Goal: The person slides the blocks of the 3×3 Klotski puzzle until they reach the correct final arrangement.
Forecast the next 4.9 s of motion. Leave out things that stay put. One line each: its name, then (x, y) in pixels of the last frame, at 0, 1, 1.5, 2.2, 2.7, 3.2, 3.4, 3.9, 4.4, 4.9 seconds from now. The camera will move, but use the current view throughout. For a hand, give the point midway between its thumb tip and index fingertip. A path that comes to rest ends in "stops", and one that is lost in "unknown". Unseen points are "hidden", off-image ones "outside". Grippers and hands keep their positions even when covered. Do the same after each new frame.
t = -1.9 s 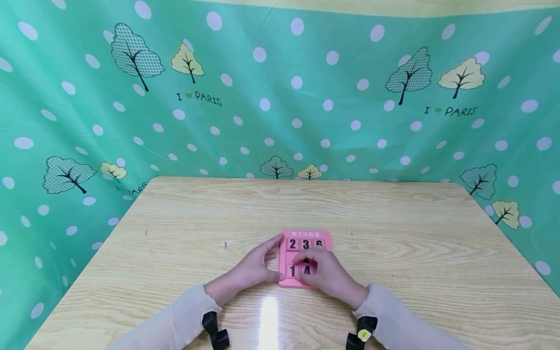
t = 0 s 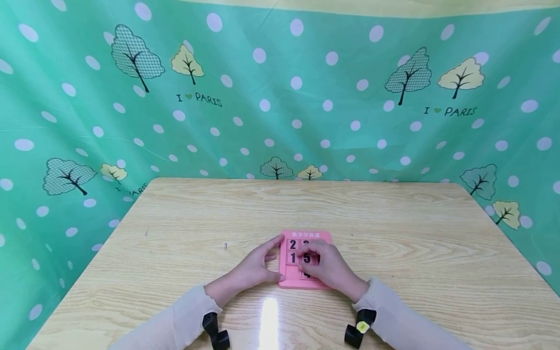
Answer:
pink number 4 tile: (307, 275) (307, 275) (307, 275) (307, 272) (302, 272) (296, 272) stops
right hand: (295, 263) (312, 276) (310, 277) (310, 277) (305, 277) (299, 277) (297, 277) (299, 276) (314, 275) (324, 275)

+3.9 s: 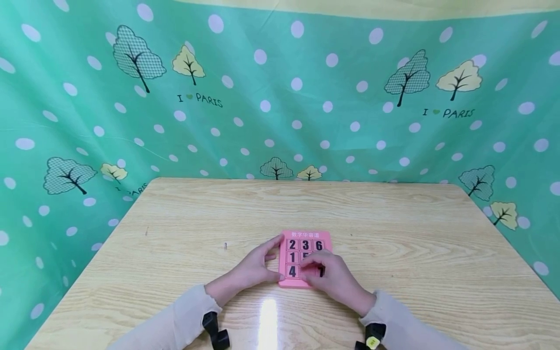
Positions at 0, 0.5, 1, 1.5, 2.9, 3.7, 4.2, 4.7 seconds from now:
pink number 7 tile: (322, 271) (322, 271) (322, 271) (321, 273) (319, 272) (309, 272) stops
right hand: (298, 275) (313, 275) (324, 275) (324, 275) (323, 278) (314, 278) (311, 278) (315, 271)

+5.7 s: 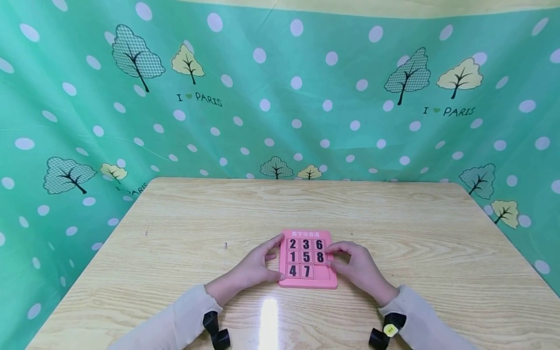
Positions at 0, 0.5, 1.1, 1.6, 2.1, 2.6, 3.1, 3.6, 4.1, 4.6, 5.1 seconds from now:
pink number 8 tile: (320, 258) (320, 257) (321, 261) (321, 267) (322, 272) stops
pink number 6 tile: (319, 245) (319, 245) (319, 245) (319, 245) (319, 245) (319, 245) (319, 245) (319, 245) (320, 252) (320, 258) (320, 259)
right hand: (324, 261) (324, 262) (323, 265) (324, 272) (324, 275) (324, 256) (321, 248) (321, 248) (322, 255) (323, 261) (317, 254)

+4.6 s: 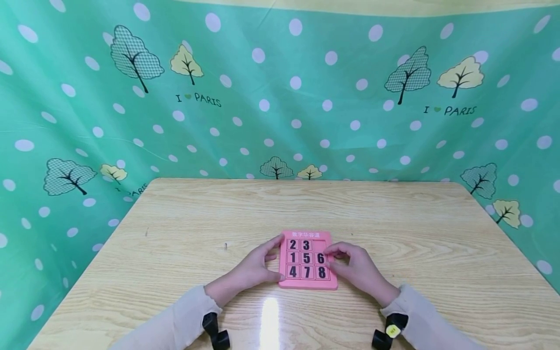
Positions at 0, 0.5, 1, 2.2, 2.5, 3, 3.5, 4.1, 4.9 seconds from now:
right hand: (323, 262) (317, 254) (305, 248) (298, 246) (297, 246) (297, 247) (297, 246) (298, 246) (306, 247)

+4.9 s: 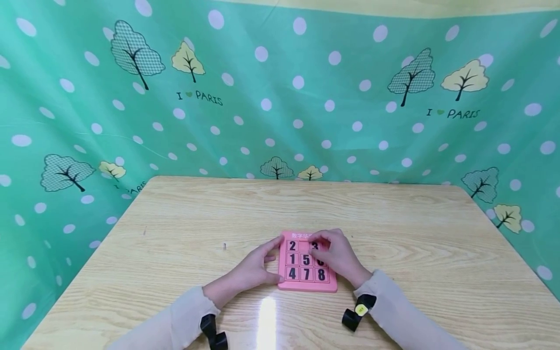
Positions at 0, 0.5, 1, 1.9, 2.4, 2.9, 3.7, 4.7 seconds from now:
pink number 2 tile: (292, 246) (292, 246) (292, 246) (292, 246) (292, 246) (292, 246) (304, 246) (307, 248)
right hand: (306, 248) (311, 249) (306, 248) (284, 246) (281, 246) (282, 246) (293, 247) (296, 255)

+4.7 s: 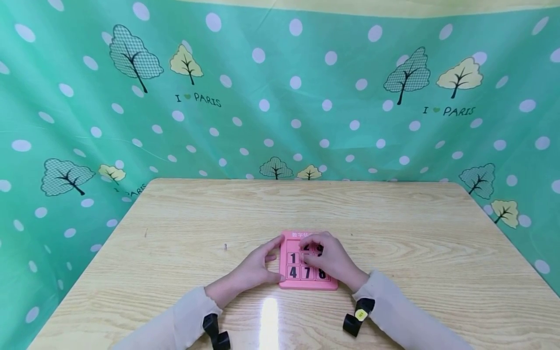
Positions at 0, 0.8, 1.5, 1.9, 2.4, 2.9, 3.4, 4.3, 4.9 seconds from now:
pink number 1 tile: (293, 259) (293, 259) (293, 256) (294, 250) (294, 246) stops
right hand: (296, 254) (294, 260) (294, 258) (294, 251) (295, 246) (296, 251) (298, 269) (297, 272) (295, 274)

